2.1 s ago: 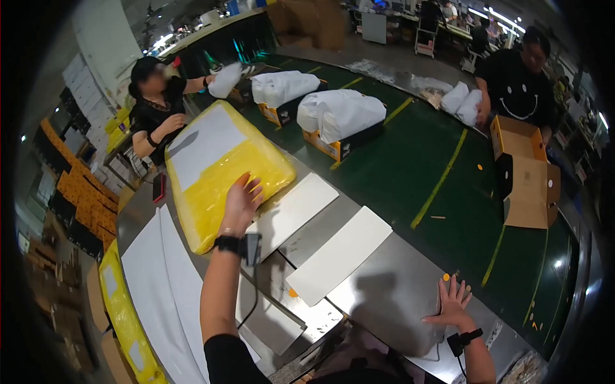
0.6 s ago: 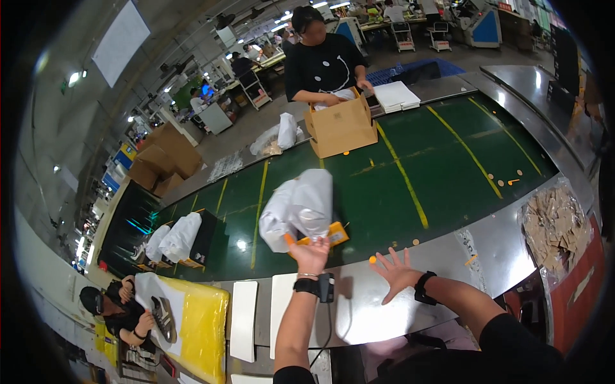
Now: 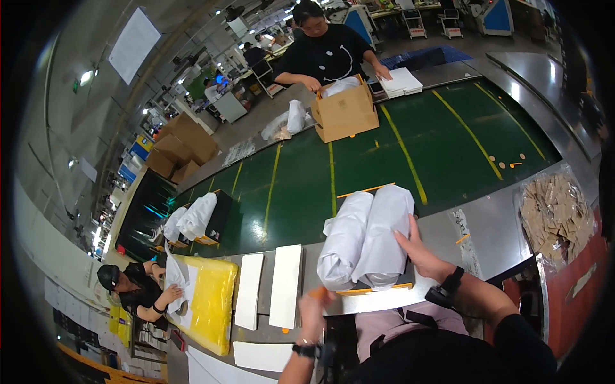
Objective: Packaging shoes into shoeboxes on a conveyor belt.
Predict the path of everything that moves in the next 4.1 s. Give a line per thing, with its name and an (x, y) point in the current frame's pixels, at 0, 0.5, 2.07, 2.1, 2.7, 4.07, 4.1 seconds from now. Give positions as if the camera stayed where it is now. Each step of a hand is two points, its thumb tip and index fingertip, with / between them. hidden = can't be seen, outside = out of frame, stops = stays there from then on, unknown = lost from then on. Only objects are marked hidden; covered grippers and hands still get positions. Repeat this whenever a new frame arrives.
black and orange Gola shoebox: (370, 259) (370, 243) (394, 252) stops
shoe wrapped in white tissue: (344, 240) (440, 226) (457, 235) stops
shoe wrapped in white tissue: (386, 235) (473, 227) (490, 222) stops
left hand: (323, 289)/(331, 290) (450, 245)/(433, 228) (363, 287)/(365, 281) (368, 286)/(368, 281) (356, 287)/(343, 277) (226, 362)/(221, 339) (222, 371)/(215, 348)
right hand: (395, 232)/(408, 216) (486, 218)/(472, 211) (404, 283)/(399, 261) (403, 283)/(398, 262) (399, 284)/(395, 261) (408, 279)/(403, 257) (408, 279)/(402, 257)

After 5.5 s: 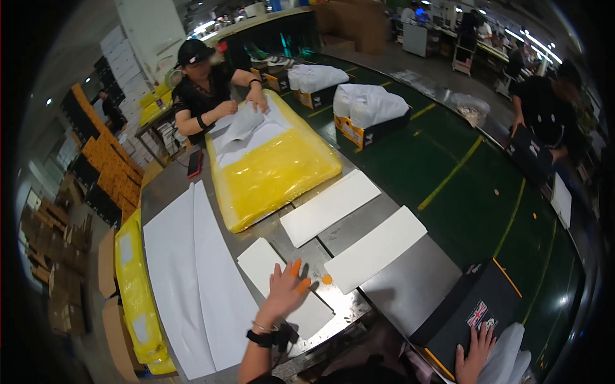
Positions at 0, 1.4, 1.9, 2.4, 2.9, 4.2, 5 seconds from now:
black and orange Gola shoebox: (468, 315) (453, 308) (483, 325) (464, 311) (500, 226) (454, 308) (448, 314)
shoe wrapped in white tissue: (503, 355) (503, 355) (503, 355) (503, 355) (503, 355) (499, 355) (521, 317)
left hand: (309, 282)/(299, 263) (432, 298)/(421, 269) (515, 311)/(519, 282) (442, 274)/(435, 270) (456, 237)/(459, 227) (424, 334)/(417, 340) (414, 337)/(410, 342)
right hand: (461, 347)/(476, 328) (461, 360)/(482, 322) (552, 338)/(550, 299) (554, 347)/(562, 323) (536, 330)/(556, 296) (492, 369)/(518, 348) (514, 344)/(529, 307)

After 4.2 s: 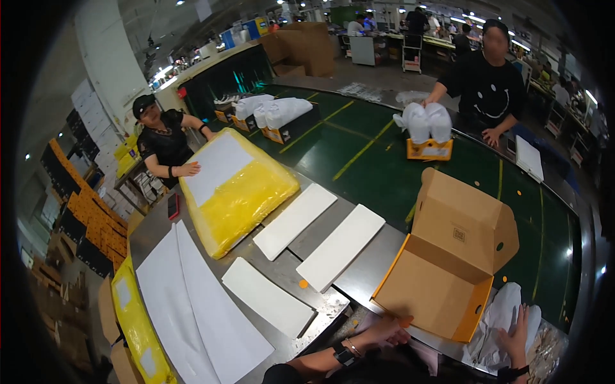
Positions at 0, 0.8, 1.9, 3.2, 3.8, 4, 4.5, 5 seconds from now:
black and orange Gola shoebox: (434, 286) (428, 292) (448, 301) stops
shoe wrapped in white tissue: (500, 319) (490, 266) (440, 296) (443, 311) (463, 306) (459, 319) stops
shoe wrapped in white tissue: (527, 331) (527, 331) (527, 331) (527, 331) (527, 331) (527, 331) (517, 339) (532, 326)
white paper divider sheet: (341, 247) (341, 247) (341, 247) (342, 244) (422, 199) (467, 306) (469, 296) hidden
left hand: (411, 317)/(408, 325) (400, 321)/(400, 327) (377, 295)/(386, 284) (348, 268)/(337, 259) (391, 263)/(388, 260) (436, 308)/(432, 306) (436, 301)/(433, 302) (472, 312)/(479, 276)
right hand: (501, 334)/(521, 307) (503, 300)/(509, 263) (433, 342)/(454, 304) (448, 349)/(457, 317) (435, 344)/(446, 313) (449, 351)/(461, 322) (512, 347)/(533, 328) (533, 345)/(537, 333)

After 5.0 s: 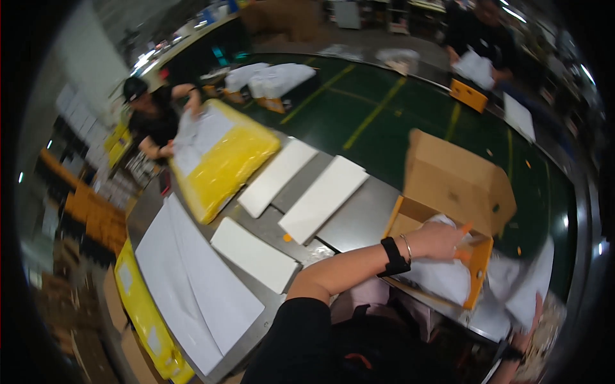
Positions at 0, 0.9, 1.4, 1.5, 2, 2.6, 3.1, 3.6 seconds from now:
shoe wrapped in white tissue: (440, 274) (419, 273) (437, 282) (437, 282) (437, 282) (437, 282) (437, 282) hidden
shoe wrapped in white tissue: (529, 283) (452, 236) (450, 242) (444, 241) (444, 241) (444, 241) (444, 241) hidden
small brown desiccant packet: hidden hidden hidden hidden (525, 344) (462, 258) (462, 258) hidden
left hand: (461, 260)/(465, 223) (417, 244)/(453, 240) (412, 254)/(449, 235) (405, 245)/(438, 224) (395, 255)/(394, 222) (401, 244)/(392, 219) (408, 235)/(390, 204) (389, 245)/(392, 233)
right hand: (531, 305)/(534, 292) (418, 288)/(422, 264) (504, 303)/(509, 294) (519, 317)/(522, 312) (518, 345)/(520, 344) (516, 238)/(524, 228) (532, 207)/(514, 197) (481, 282)/(502, 263)

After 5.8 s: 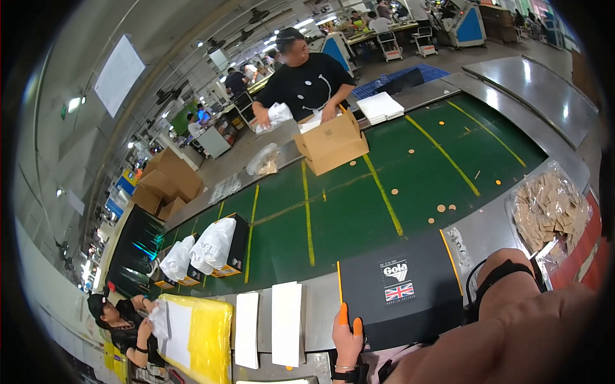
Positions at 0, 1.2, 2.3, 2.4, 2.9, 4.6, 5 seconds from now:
black and orange Gola shoebox: (399, 290) (390, 291) (384, 300) (382, 296) (379, 277) (431, 220) (527, 94)
left hand: (355, 320)/(341, 309) (351, 319)/(336, 309) (318, 335)/(322, 322) (320, 333)/(319, 318) (317, 313)/(302, 299) (333, 329)/(321, 322) (332, 330)/(322, 322)
right hand: outside (507, 380)/outside (458, 247)/(435, 235) (461, 241)/(436, 227) (428, 235)/(420, 222) (466, 231)/(447, 192) (517, 156)/(512, 133)

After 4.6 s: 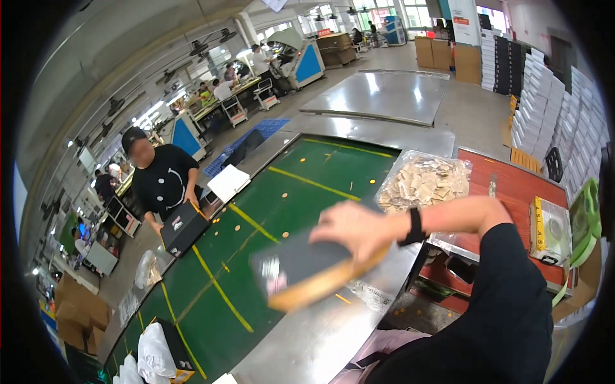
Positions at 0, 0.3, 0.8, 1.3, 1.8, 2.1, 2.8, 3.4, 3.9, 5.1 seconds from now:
black and orange Gola shoebox: (322, 261) (382, 109) (376, 131) stops
right hand: (354, 261)/(319, 238) (380, 173)/(369, 155) (352, 324)/(342, 304) (358, 315)/(346, 295) stops

